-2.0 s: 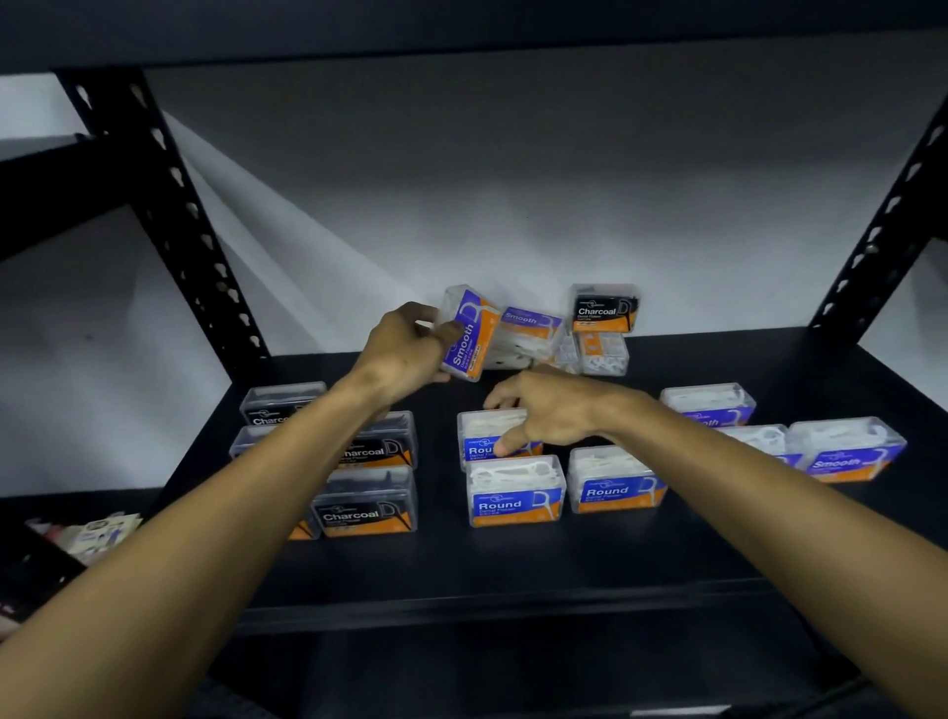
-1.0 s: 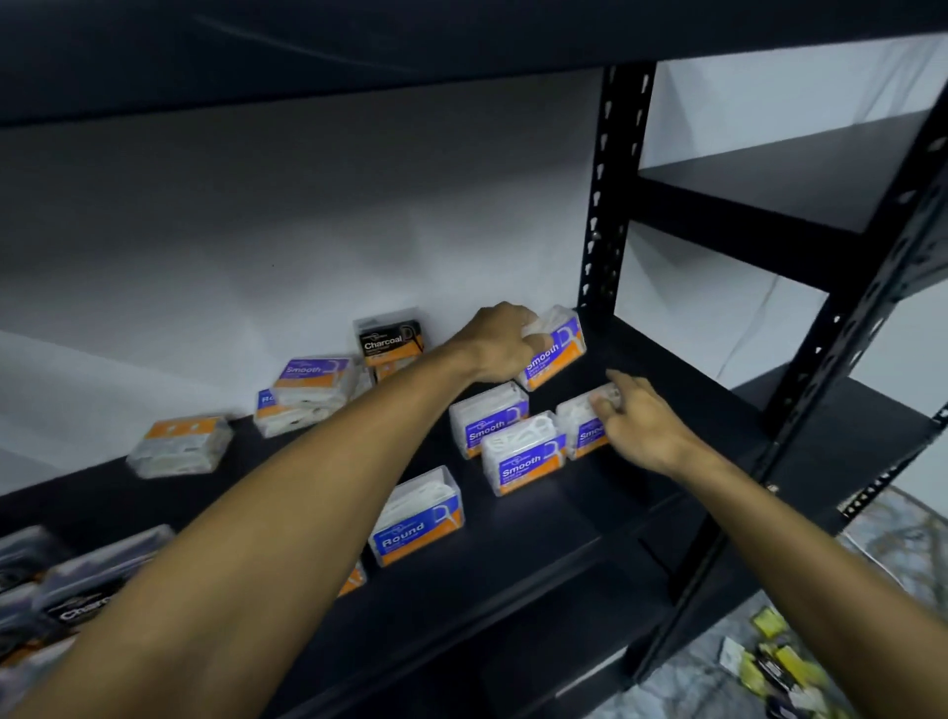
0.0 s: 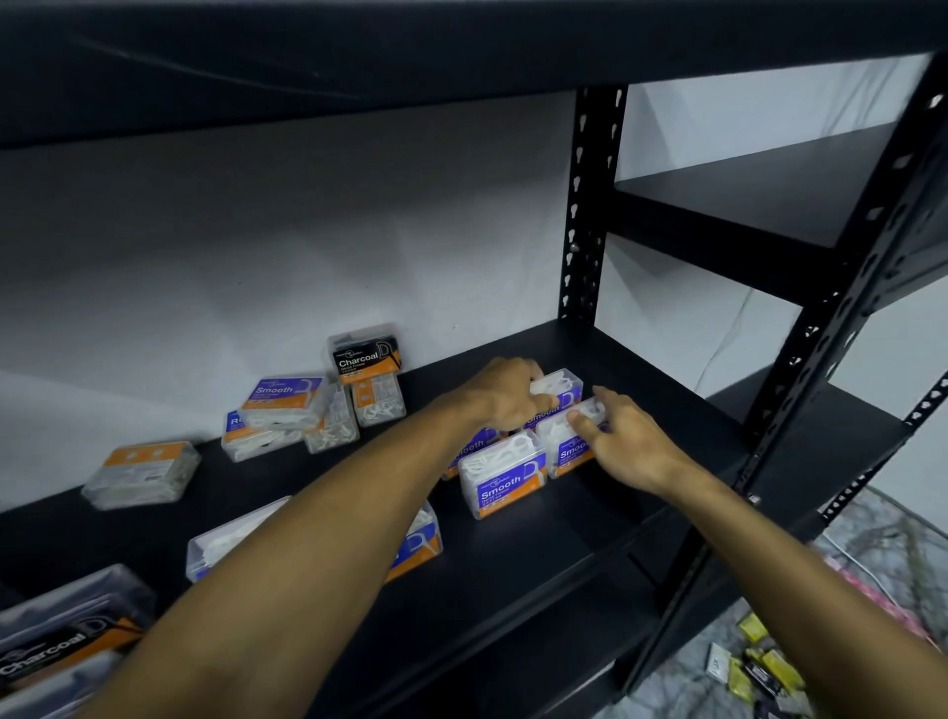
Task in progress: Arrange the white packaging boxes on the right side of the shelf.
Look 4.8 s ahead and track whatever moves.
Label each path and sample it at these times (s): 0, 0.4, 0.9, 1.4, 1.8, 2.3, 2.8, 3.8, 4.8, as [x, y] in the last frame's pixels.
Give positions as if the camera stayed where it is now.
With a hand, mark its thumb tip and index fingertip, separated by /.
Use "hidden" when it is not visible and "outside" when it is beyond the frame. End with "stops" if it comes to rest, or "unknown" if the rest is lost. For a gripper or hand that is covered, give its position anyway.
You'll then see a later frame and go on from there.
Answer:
purple Smooth floss box: [557, 393] [555, 394] [534, 400] [512, 406] stops
purple Smooth floss box: [570, 439] [567, 438] [526, 444] stops
purple Smooth floss box: [284, 399] [284, 399] [284, 399] [278, 393] [272, 388] [250, 390] [242, 402] [288, 477] [369, 406]
black Charcoal floss box: [364, 354] [364, 354] [379, 350] [365, 337] [224, 349] [112, 413] [56, 546] [31, 572] outside
left hand: [553, 400]/[541, 382] [552, 390]/[535, 372] [373, 345]/[358, 313] [355, 344]/[340, 317] [212, 350]/[190, 328] [111, 420]/[105, 394] [63, 537]/[78, 493] [70, 556]/[97, 505] [272, 537]/[286, 479]
right hand: [570, 410]/[594, 381] [570, 410]/[593, 378] [458, 358]/[476, 319] [402, 387]/[412, 359] [254, 409]/[287, 366] [262, 434]/[266, 374] [233, 451]/[256, 368] [322, 465]/[285, 435] [416, 393]/[386, 365]

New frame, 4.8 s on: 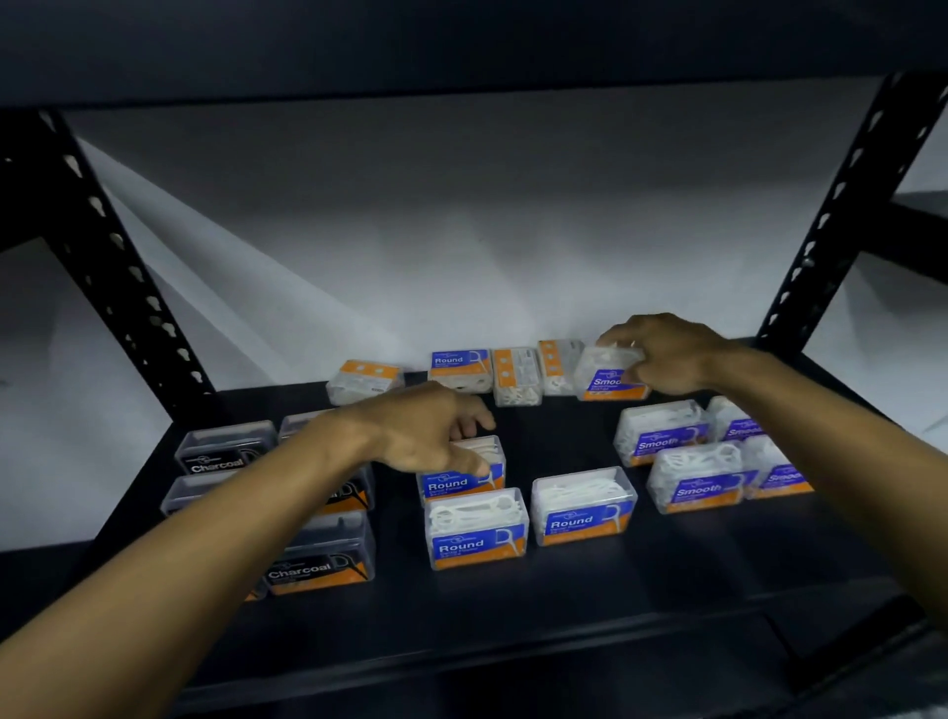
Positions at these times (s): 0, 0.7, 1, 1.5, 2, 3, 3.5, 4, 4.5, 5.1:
purple Smooth floss box: [610, 374] [631, 397] [628, 397] [624, 395] [616, 376] stops
blue Round floss box: [366, 381] [366, 381] [366, 381] [366, 381] [374, 387] [362, 320] [358, 317] [406, 340] [450, 397] [461, 421]
blue Round floss box: [459, 371] [459, 371] [459, 371] [459, 371] [459, 371] [447, 369] [449, 353] [515, 339] [552, 396] [551, 434]
left hand: [489, 466]/[497, 420] [480, 469]/[491, 437] [479, 469]/[491, 433] [480, 467]/[491, 431] [390, 363]/[384, 333] [369, 306]/[384, 310] [349, 293]/[368, 304] [407, 307]/[401, 325] [445, 397]/[439, 373] [455, 427]/[452, 405]
right hand: [623, 375]/[595, 341] [641, 394]/[612, 375] [636, 400]/[611, 369] [635, 400]/[607, 361] [529, 364]/[518, 342] [452, 390]/[455, 347] [458, 385]/[459, 325] [507, 335]/[519, 289] [556, 398]/[537, 359] [555, 439]/[530, 398]

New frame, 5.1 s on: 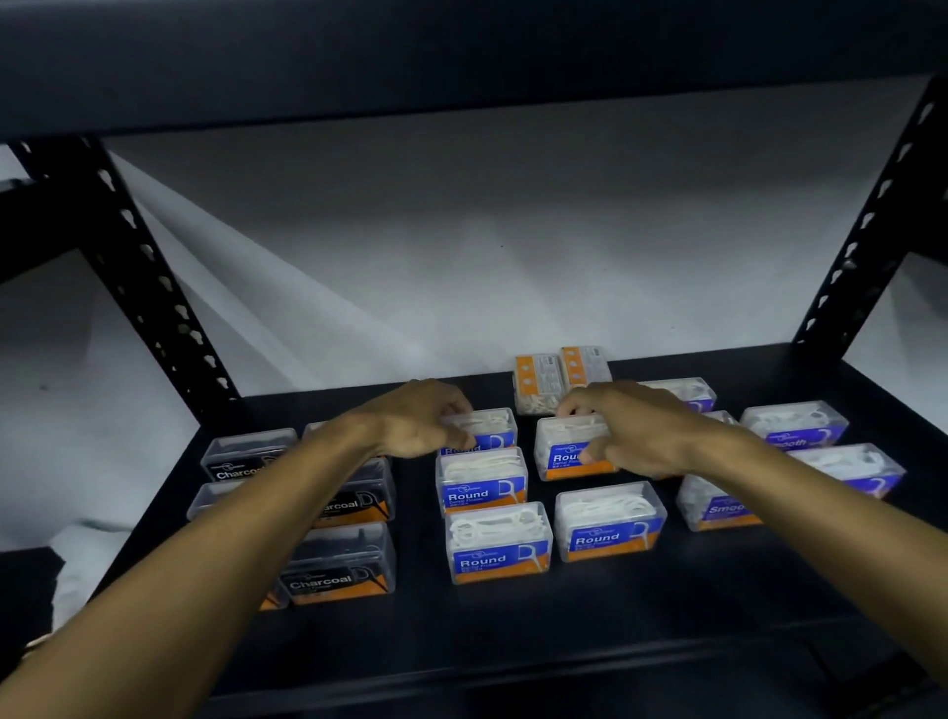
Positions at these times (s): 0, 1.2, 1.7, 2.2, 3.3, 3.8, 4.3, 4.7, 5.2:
purple Smooth floss box: [585, 366] [585, 366] [585, 366] [586, 381] [614, 328] [709, 303] [748, 336] [755, 368] [742, 392]
blue Round floss box: [538, 383] [540, 378] [552, 377] [510, 321] [514, 315] [573, 382] [595, 405] [593, 409] [610, 403]
left hand: [475, 438]/[472, 414] [537, 384]/[518, 349] [535, 415]/[540, 355] [526, 330]/[492, 338] [498, 281]/[502, 325] [570, 364]/[550, 354] [592, 411]/[570, 393] [592, 405]/[567, 381] [651, 372]/[633, 361]
right hand: [579, 451]/[553, 408] [570, 443]/[553, 398] [601, 347]/[602, 342] [570, 328]/[581, 331] [615, 280]/[594, 314] [695, 298]/[696, 285] [753, 336]/[740, 302] [763, 362]/[730, 335] [751, 395]/[720, 374]

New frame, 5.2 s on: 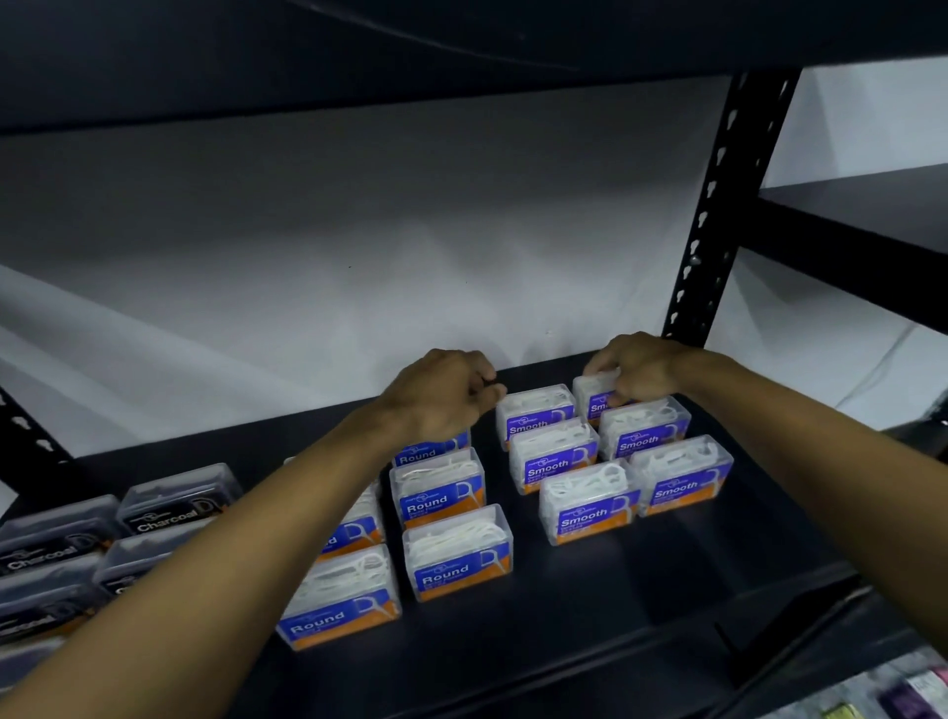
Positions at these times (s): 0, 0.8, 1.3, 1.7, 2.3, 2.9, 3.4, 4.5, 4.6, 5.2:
purple Smooth floss box: [554, 455] [554, 455] [554, 455] [561, 454] [572, 441] [574, 434] [589, 432] [622, 428] stops
purple Smooth floss box: [590, 503] [590, 503] [590, 503] [590, 503] [590, 503] [590, 503] [590, 503] [576, 464] [575, 462] [572, 454]
purple Smooth floss box: [681, 474] [681, 474] [681, 474] [681, 474] [681, 474] [681, 474] [681, 474] [652, 451] [649, 449] [647, 444]
purple Smooth floss box: [536, 414] [556, 402] [562, 401] [592, 396] stops
purple Smooth floss box: [600, 396] [607, 393] [607, 393] [621, 385] stops
left hand: [504, 387]/[493, 375] [552, 407]/[540, 391] [557, 402]/[541, 369] [569, 448]/[556, 408] [571, 449]/[557, 400] [568, 445]/[555, 392] [584, 415]/[568, 381] [562, 554]/[576, 483] [561, 547]/[573, 478] [555, 521]/[569, 459]
right hand: [609, 398]/[584, 378] [609, 392]/[587, 377] [607, 394]/[585, 358] [645, 411]/[658, 362] [653, 424]/[645, 390] [645, 417]/[645, 388] [653, 408]/[655, 365] [655, 486]/[661, 426] [652, 482]/[661, 423] [644, 474]/[661, 409]

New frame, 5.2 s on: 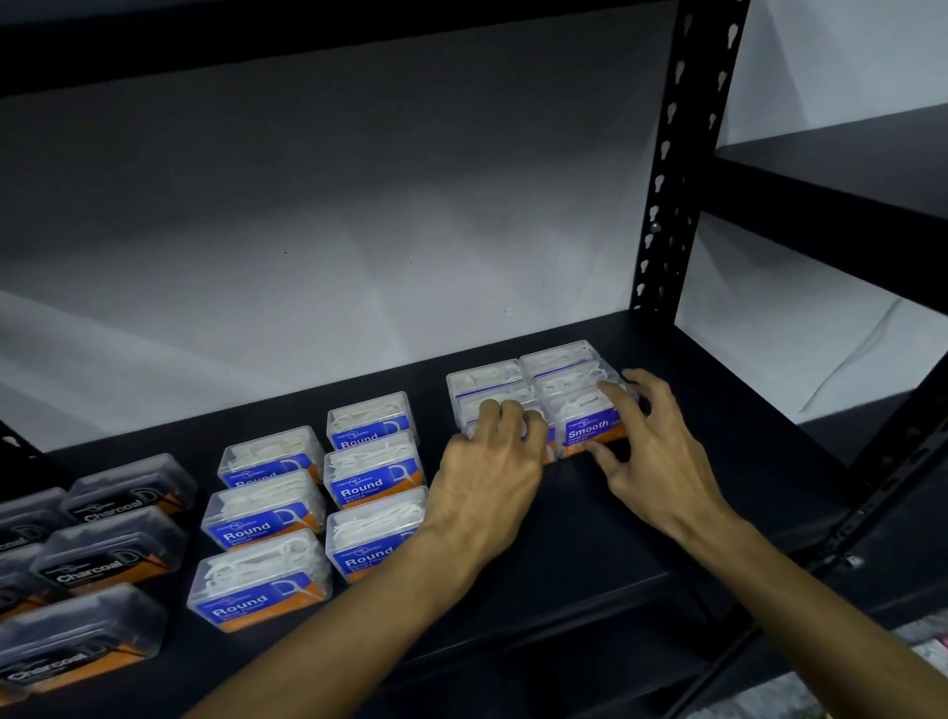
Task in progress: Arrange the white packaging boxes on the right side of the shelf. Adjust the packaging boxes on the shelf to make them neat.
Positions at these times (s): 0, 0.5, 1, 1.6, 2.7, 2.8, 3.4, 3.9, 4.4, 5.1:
purple Smooth floss box: [573, 383] [573, 383] [558, 386] [575, 401] [598, 397] [598, 397] [597, 396] stops
purple Smooth floss box: [495, 400] [495, 400] [521, 392] [536, 408] [516, 420] [516, 419] [515, 419] [521, 411] stops
purple Smooth floss box: [512, 433] [517, 443] [518, 440] [530, 453] [534, 452] [533, 452] [533, 452] [520, 468] stops
purple Smooth floss box: [592, 420] [585, 421] [591, 421] [609, 435] [616, 432] [615, 432] [615, 433] stops
purple Smooth floss box: [486, 379] [486, 379] [516, 369] [530, 384] [503, 394] stops
purple Smooth floss box: [560, 360] [560, 360] [543, 366] [559, 378] [581, 375] stops
blue Round floss box: [370, 420] [370, 420] [370, 420] [370, 420] [370, 420] [370, 420] [370, 420] [370, 420] [359, 424] [349, 426]
left hand: [492, 501]/[507, 438] [533, 463]/[505, 327] [528, 469]/[503, 365] [540, 482]/[518, 380] [565, 468]/[452, 400] [564, 469]/[468, 403] [563, 471]/[489, 405] [502, 411]/[438, 339] [272, 445]/[273, 408] [291, 447]/[298, 423]
right hand: [588, 450]/[605, 384] [584, 455]/[552, 321] [599, 450]/[535, 341] [616, 469]/[548, 370] [618, 474]/[627, 358] [615, 467]/[625, 366] [613, 459]/[618, 374] [587, 433]/[596, 322] [362, 402]/[352, 380] [347, 419]/[342, 409]

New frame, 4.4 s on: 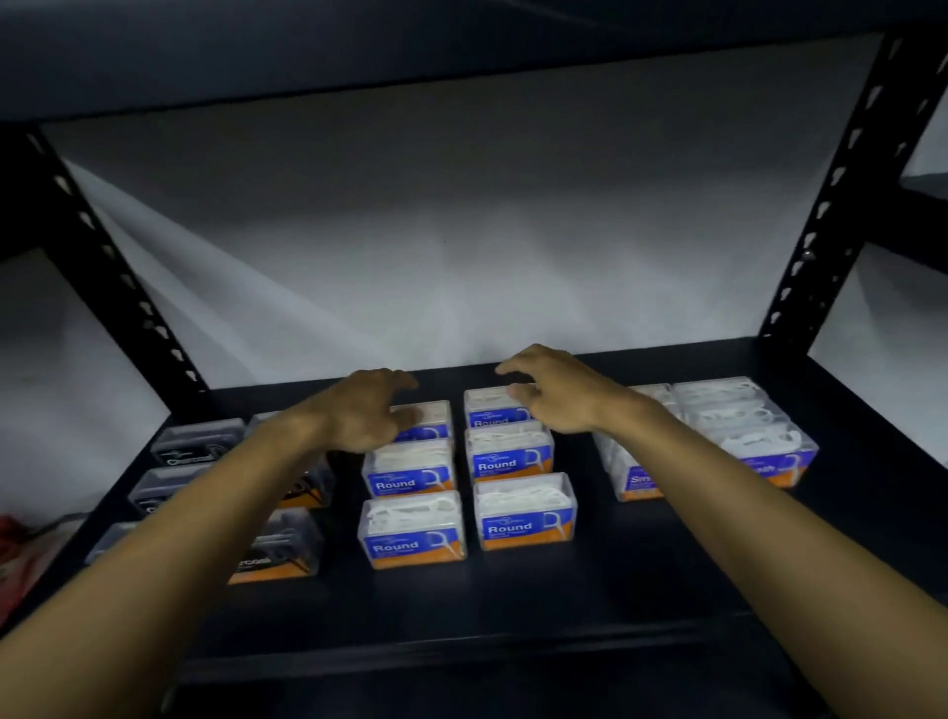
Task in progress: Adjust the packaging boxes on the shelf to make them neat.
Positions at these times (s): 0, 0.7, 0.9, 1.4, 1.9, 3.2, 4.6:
blue Round floss box: [409, 468] [409, 468] [409, 468] [413, 467] [427, 458] [427, 448] [422, 428]
blue Round floss box: [412, 531] [412, 531] [412, 531] [412, 531] [412, 531] [412, 531] [441, 476]
blue Round floss box: [524, 510] [524, 510] [524, 510] [524, 510] [524, 510] [524, 510] [508, 486]
blue Round floss box: [422, 422] [413, 415] [412, 416] [381, 408] stops
blue Round floss box: [510, 451] [510, 451] [510, 451] [502, 453] [504, 451] [500, 438] [503, 430]
blue Round floss box: [498, 406] [487, 407] [486, 407] [468, 401] stops
left hand: [423, 412]/[420, 380] [434, 417]/[436, 397] [435, 418]/[438, 390] [407, 477]/[422, 433] [420, 462]/[429, 414] [424, 436]/[421, 404] [408, 525]/[419, 465]
right hand: [507, 386]/[494, 365] [487, 401]/[478, 391] [487, 400]/[477, 386] [500, 450]/[486, 415] [509, 449]/[488, 408] [506, 419]/[496, 389] [525, 507]/[512, 455]

